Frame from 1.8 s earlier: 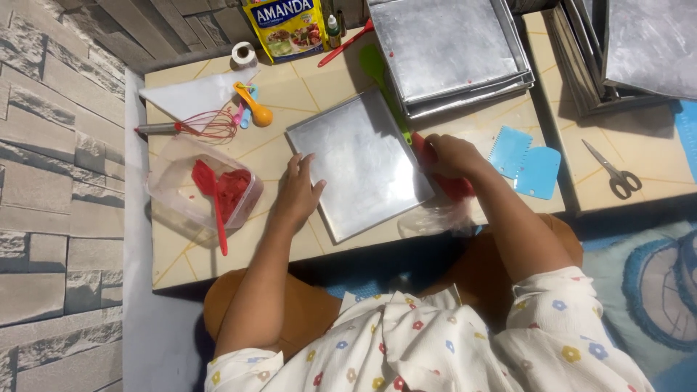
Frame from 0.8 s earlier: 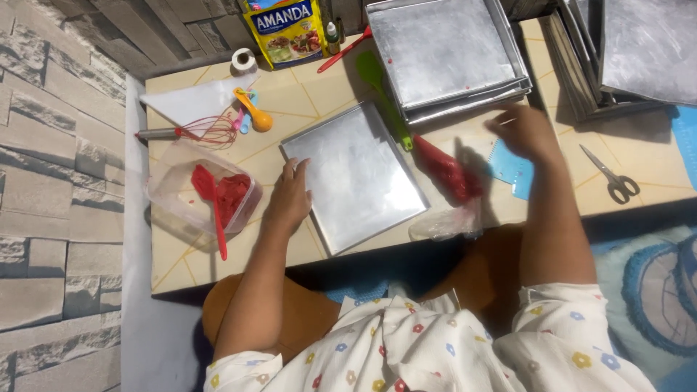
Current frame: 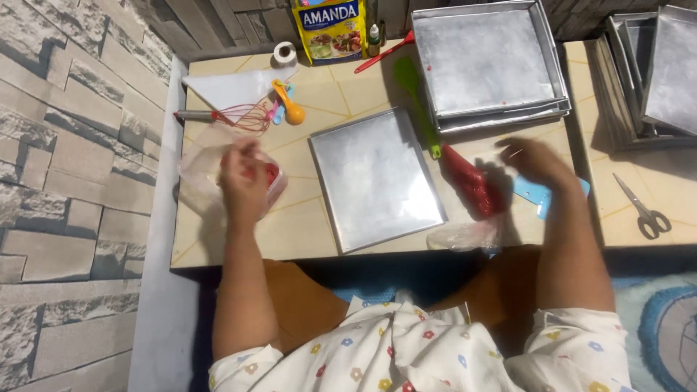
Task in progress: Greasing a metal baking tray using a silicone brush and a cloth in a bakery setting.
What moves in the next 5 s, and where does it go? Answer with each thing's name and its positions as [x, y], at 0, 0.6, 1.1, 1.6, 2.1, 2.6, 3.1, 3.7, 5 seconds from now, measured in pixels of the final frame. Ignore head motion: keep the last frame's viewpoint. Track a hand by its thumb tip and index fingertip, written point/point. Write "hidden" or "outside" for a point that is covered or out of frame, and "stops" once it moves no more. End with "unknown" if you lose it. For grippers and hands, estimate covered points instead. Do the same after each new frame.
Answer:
piping bag of red batter: [476, 187] [483, 200] [412, 189] [394, 197] [393, 194] [322, 154] [316, 158] [300, 160] [304, 163]
left hand: [256, 160]/[255, 140] [380, 212]/[386, 199] [407, 225]/[402, 190] [413, 235]/[389, 192] [407, 220]/[387, 180] [334, 173]/[312, 144] [321, 175]/[301, 137] [305, 176]/[286, 148] [312, 156]/[288, 139]
right hand: [508, 159]/[496, 149] [472, 204]/[469, 180] [411, 173]/[408, 168] [396, 187]/[391, 178] [409, 185]/[404, 168] [597, 117]/[603, 118] outside [638, 113]/[633, 108] [459, 155]/[451, 157]

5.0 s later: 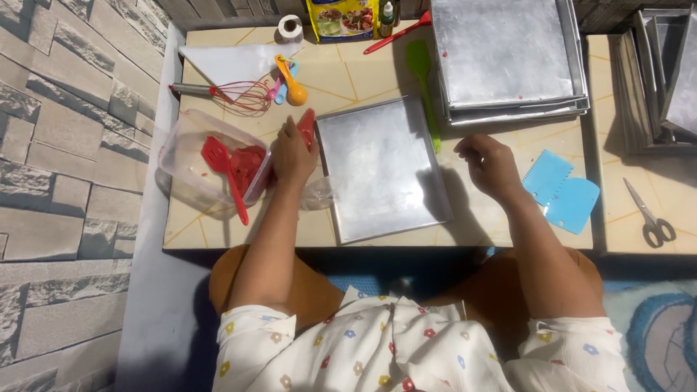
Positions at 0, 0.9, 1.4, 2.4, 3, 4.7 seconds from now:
piping bag of red batter: [305, 147] [301, 158] stops
left hand: [314, 141]/[289, 120] [315, 134]/[302, 120] [313, 132]/[304, 117] [305, 133]/[299, 114] [306, 136]/[295, 109] [297, 171]/[311, 136]
right hand: [468, 149]/[460, 151] [468, 150]/[460, 151] [467, 152]/[458, 150] [469, 148]/[459, 148] [534, 127]/[520, 125] [679, 241]/[681, 247]

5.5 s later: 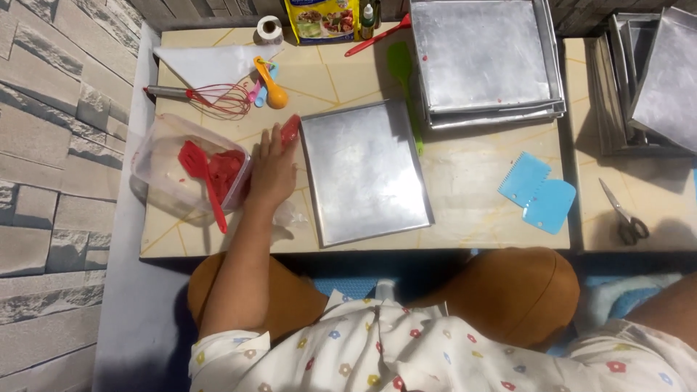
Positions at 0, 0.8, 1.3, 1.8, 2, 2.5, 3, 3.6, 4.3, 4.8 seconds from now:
blue plaid cloth: hidden [370, 224] [362, 193] [354, 145] [356, 151] [369, 194] [365, 158] [384, 180] [362, 216] [392, 227]
left hand: [294, 165]/[297, 139] [317, 184]/[304, 158] [304, 176]/[304, 147] [312, 178]/[311, 171] [311, 178]/[310, 172] [312, 174]/[302, 144] [310, 176]/[303, 142] [308, 176]/[301, 147] [309, 177]/[304, 146] [308, 175]/[311, 156]

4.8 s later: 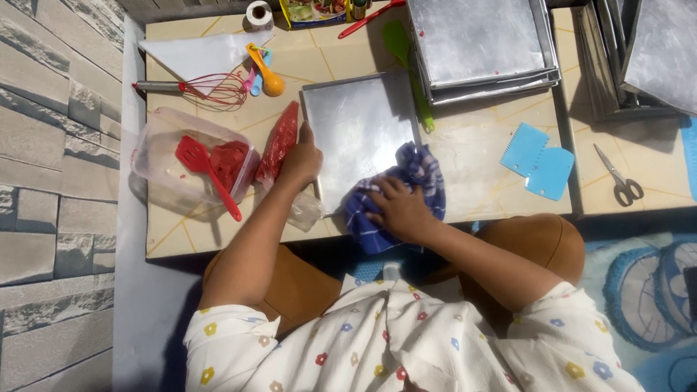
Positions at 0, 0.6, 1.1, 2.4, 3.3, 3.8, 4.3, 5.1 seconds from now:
blue plaid cloth: [396, 200] [393, 171] [371, 127] [381, 160] [363, 128] [374, 148] [379, 179] [376, 160]
left hand: [313, 152]/[313, 135] [314, 149]/[312, 130] [312, 148]/[302, 121] [312, 153]/[305, 128] [306, 133]/[307, 140] [311, 158]/[301, 127] stops
right hand: [368, 214]/[367, 194] [362, 172]/[365, 153] [345, 113]/[354, 94] [356, 165]/[357, 142] [337, 126]/[338, 104] [350, 145]/[354, 123] [355, 191]/[355, 167] [354, 160]/[360, 134]

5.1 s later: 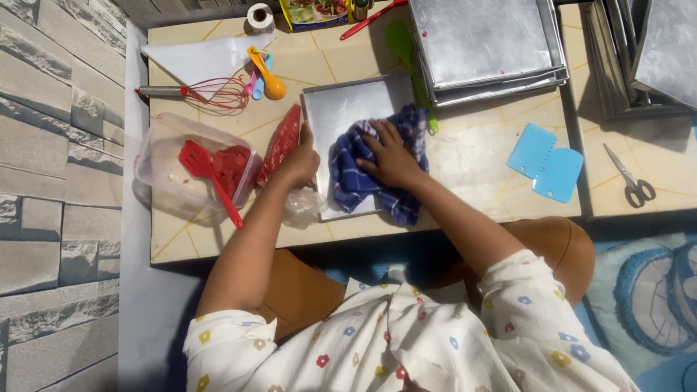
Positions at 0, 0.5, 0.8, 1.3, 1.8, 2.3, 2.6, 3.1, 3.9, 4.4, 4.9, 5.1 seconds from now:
blue plaid cloth: [379, 163] [373, 122] [368, 123] [356, 147] [367, 179] [387, 169] [397, 181] [373, 187] [481, 167] stops
clear plastic tub with red batter and spatula: [197, 167] [197, 167] [197, 167] [197, 167] [197, 167] [197, 167] [197, 167] [197, 167] [197, 167] [193, 162] [176, 156] [162, 148]
left hand: [312, 161]/[306, 129] [312, 163]/[305, 128] [311, 160]/[303, 125] [312, 157]/[302, 127] [312, 159]/[306, 125] [312, 159]/[306, 127] [313, 157]/[306, 128] [312, 157]/[305, 128] [230, 143]/[214, 110] [183, 194]/[154, 188] [142, 185]/[122, 166] [118, 176]/[115, 158]
right hand: [356, 163]/[362, 138] [353, 121]/[358, 91] [346, 120]/[351, 96] [325, 156]/[323, 131] [347, 198]/[334, 177] [368, 182]/[364, 158] [380, 192]/[377, 171] [352, 199]/[348, 183] [479, 153]/[482, 156] [466, 159]/[474, 158] stops

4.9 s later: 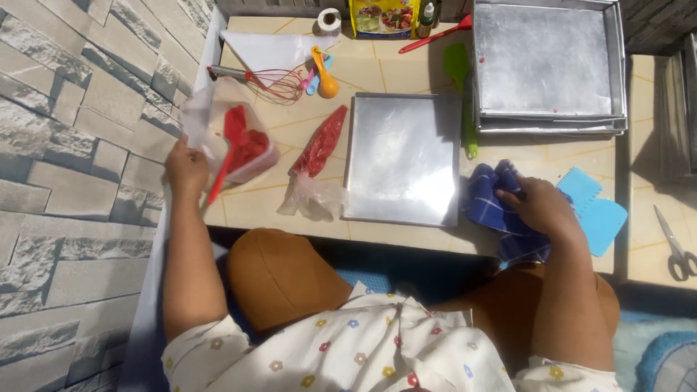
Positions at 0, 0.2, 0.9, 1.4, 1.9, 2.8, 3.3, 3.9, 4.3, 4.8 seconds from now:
metal baking tray: [404, 159] [404, 159] [404, 159] [404, 159] [404, 159] [414, 159] [423, 160] [428, 169] stops
piping bag of red batter: [317, 150] [317, 150] [317, 150] [323, 148] [296, 137] [285, 146] stops
blue plaid cloth: [507, 209] [513, 208] [519, 208] [516, 208] [517, 208] [525, 214] stops
clear plastic tub with red batter and spatula: [230, 135] [220, 126] stops
metal baking tray with red specks: [543, 60] [543, 60] [543, 60] [543, 60] [543, 60] [543, 60] [548, 63] [547, 70] [416, 90] [395, 116]
left hand: [196, 155]/[184, 135] [178, 143]/[179, 127] [171, 124]/[167, 93] [331, 148]/[332, 126] [313, 133]/[304, 129] [366, 169]/[358, 144] [362, 158]/[360, 141] [355, 144]/[360, 134] [303, 106]/[334, 118] [334, 137]/[332, 132]
right hand: [499, 193]/[510, 194] [499, 193]/[510, 191] [499, 192]/[507, 183] [498, 193]/[510, 189] [498, 192]/[510, 192] [499, 163]/[512, 171] [476, 128]/[490, 107] [497, 129]/[498, 139] [423, 178]/[428, 187] [438, 204]/[436, 201]

